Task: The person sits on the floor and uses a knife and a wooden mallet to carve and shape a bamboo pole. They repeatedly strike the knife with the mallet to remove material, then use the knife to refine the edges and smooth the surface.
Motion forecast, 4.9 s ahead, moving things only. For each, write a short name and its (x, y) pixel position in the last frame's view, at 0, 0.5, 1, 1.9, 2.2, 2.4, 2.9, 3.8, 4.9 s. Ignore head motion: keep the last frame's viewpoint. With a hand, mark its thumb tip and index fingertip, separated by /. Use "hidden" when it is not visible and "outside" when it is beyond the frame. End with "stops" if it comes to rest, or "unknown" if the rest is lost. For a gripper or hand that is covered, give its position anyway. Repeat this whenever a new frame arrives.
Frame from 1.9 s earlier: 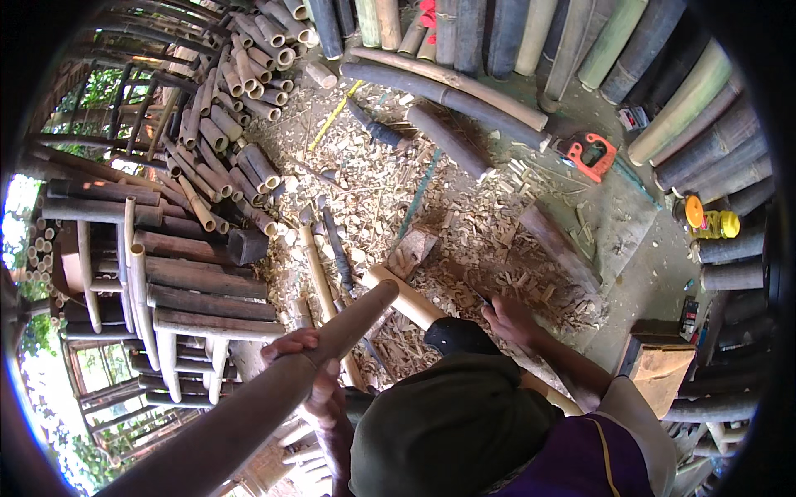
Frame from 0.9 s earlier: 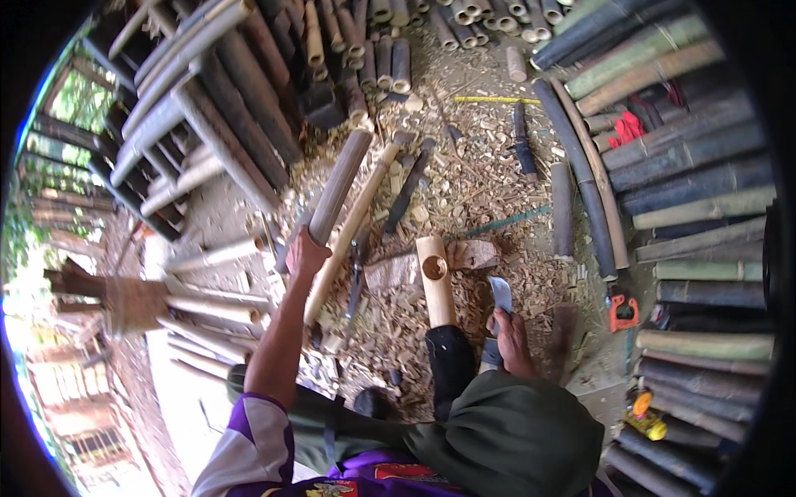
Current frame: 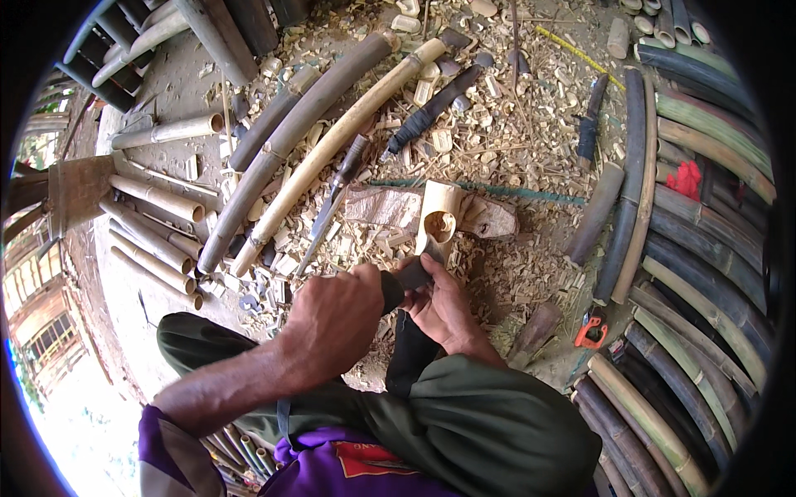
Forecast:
broad knife with black-wrapped handle: (400, 283) (434, 291) (451, 294) (448, 230) (472, 260) (501, 245) (505, 177) (447, 289) (425, 293)
left hand: (361, 314)/(353, 293) (410, 337)/(388, 313) (458, 339)/(426, 313) (425, 278)/(419, 280) (478, 329)/(511, 311) (505, 275)/(550, 249) (476, 214)/(473, 140) (445, 299)/(501, 248) (409, 331)/(391, 308)
right hand: (430, 258)/(409, 262) (449, 255)/(433, 262) (447, 262)/(445, 270) (450, 241)/(423, 232) (460, 296)/(463, 277) (501, 256)/(507, 242) (476, 202)/(476, 180) (445, 280)/(450, 260) (427, 264)/(422, 276)

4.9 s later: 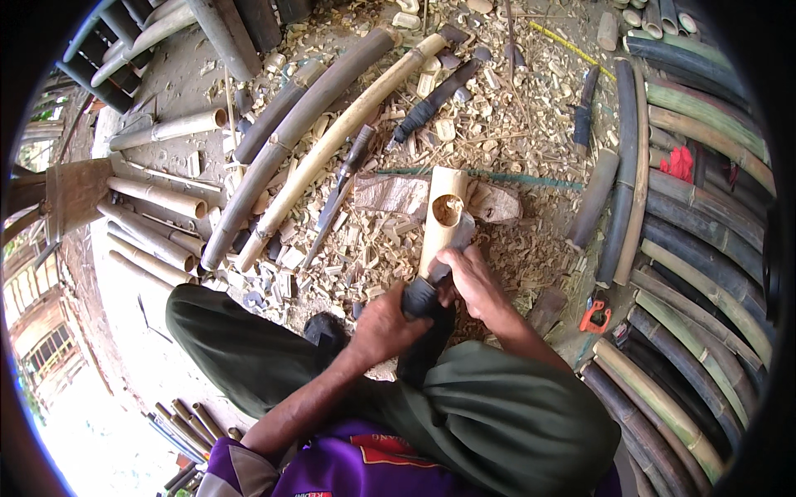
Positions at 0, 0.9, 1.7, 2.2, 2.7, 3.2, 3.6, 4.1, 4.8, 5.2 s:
broad knife with black-wrapped handle: (433, 281) (491, 273) (455, 204) (463, 245) (396, 320) (547, 259) (533, 288) stops
metal chisel: (348, 171) (348, 171) (348, 171) (348, 171) (348, 171) (350, 155) (328, 142) (366, 169) (393, 187) (391, 200)
wooden club mallet: (545, 311) (545, 311) (545, 311) (545, 311) (546, 314) (547, 316) (548, 319) (550, 323) (454, 224) (341, 229)
left hand: (419, 319)/(399, 298) (474, 321)/(506, 292) (519, 238)/(533, 165) (528, 268)/(536, 206) (459, 286)/(505, 249) (345, 169)/(339, 158) (334, 153)/(324, 143) (340, 142)/(354, 129) (387, 151)/(384, 165) (389, 173)/(392, 157)
right hand: (434, 251)/(429, 263) (466, 284)/(470, 263) (514, 231)/(500, 201) (502, 247)/(500, 226) (462, 235)/(450, 242) (530, 227)/(548, 215) (539, 293)/(571, 294) (525, 334)/(542, 323) (501, 266)/(536, 137) (463, 210)/(343, 157)

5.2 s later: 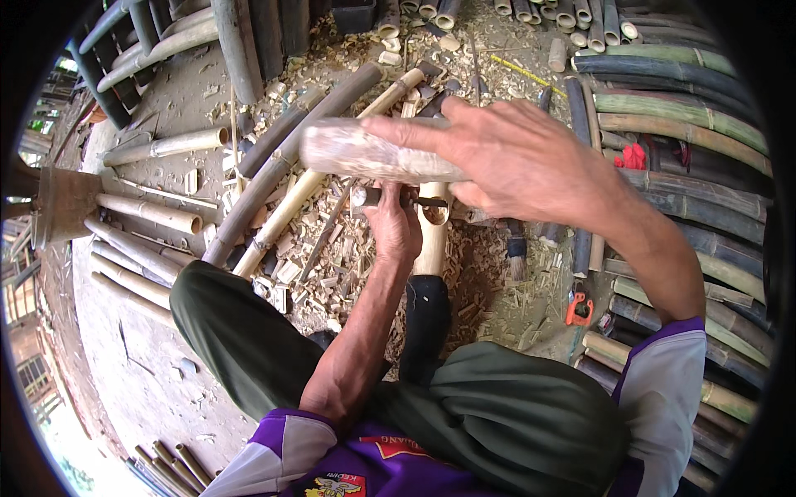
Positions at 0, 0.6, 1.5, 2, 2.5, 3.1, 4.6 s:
metal chisel: (392, 198) (393, 202) (394, 210) hidden hidden hidden (521, 192)
wooden club mallet: (398, 152) (428, 180) (444, 170) (396, 198) (440, 211) (502, 203) (571, 256)
left hand: (391, 172)/(391, 162) (440, 186)/(432, 172) (421, 202)/(425, 190) (414, 201)/(412, 187) (439, 215)/(440, 206) (466, 207)/(450, 194) (527, 207)/(511, 206)
right hand: (465, 173)/(381, 127) (476, 216)/(400, 159) (471, 216)/(431, 139) (456, 236)/(368, 170) (477, 249)/(408, 185) (502, 254)/(488, 169) (545, 287)/(580, 253)

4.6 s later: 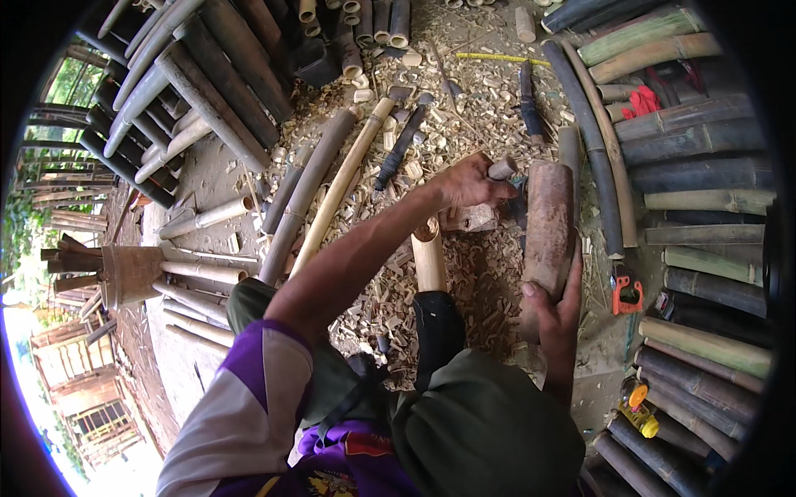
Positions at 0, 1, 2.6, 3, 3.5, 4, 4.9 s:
pale bamboo pole with carved hole: (430, 276) (430, 276) (430, 276) (430, 276) (430, 300) (427, 279) (430, 265)
metal chisel: (507, 184) (384, 194) (369, 200) (364, 245) (365, 240) (362, 240) (373, 239)
wooden club mallet: (547, 242) (466, 183) (497, 258) (514, 238) (509, 241) stops
left hand: (514, 199)/(502, 202) (392, 159)/(396, 175) (385, 199)/(382, 203) (388, 242)/(389, 225) (390, 244)/(387, 225) (381, 239)/(386, 224) (384, 233)/(388, 227)
right hand: (532, 283)/(576, 233) (489, 248)/(506, 157) (485, 290)/(517, 270) (503, 261)/(536, 250) (439, 298)/(465, 276) (440, 291)/(484, 263) (444, 294)/(466, 287)

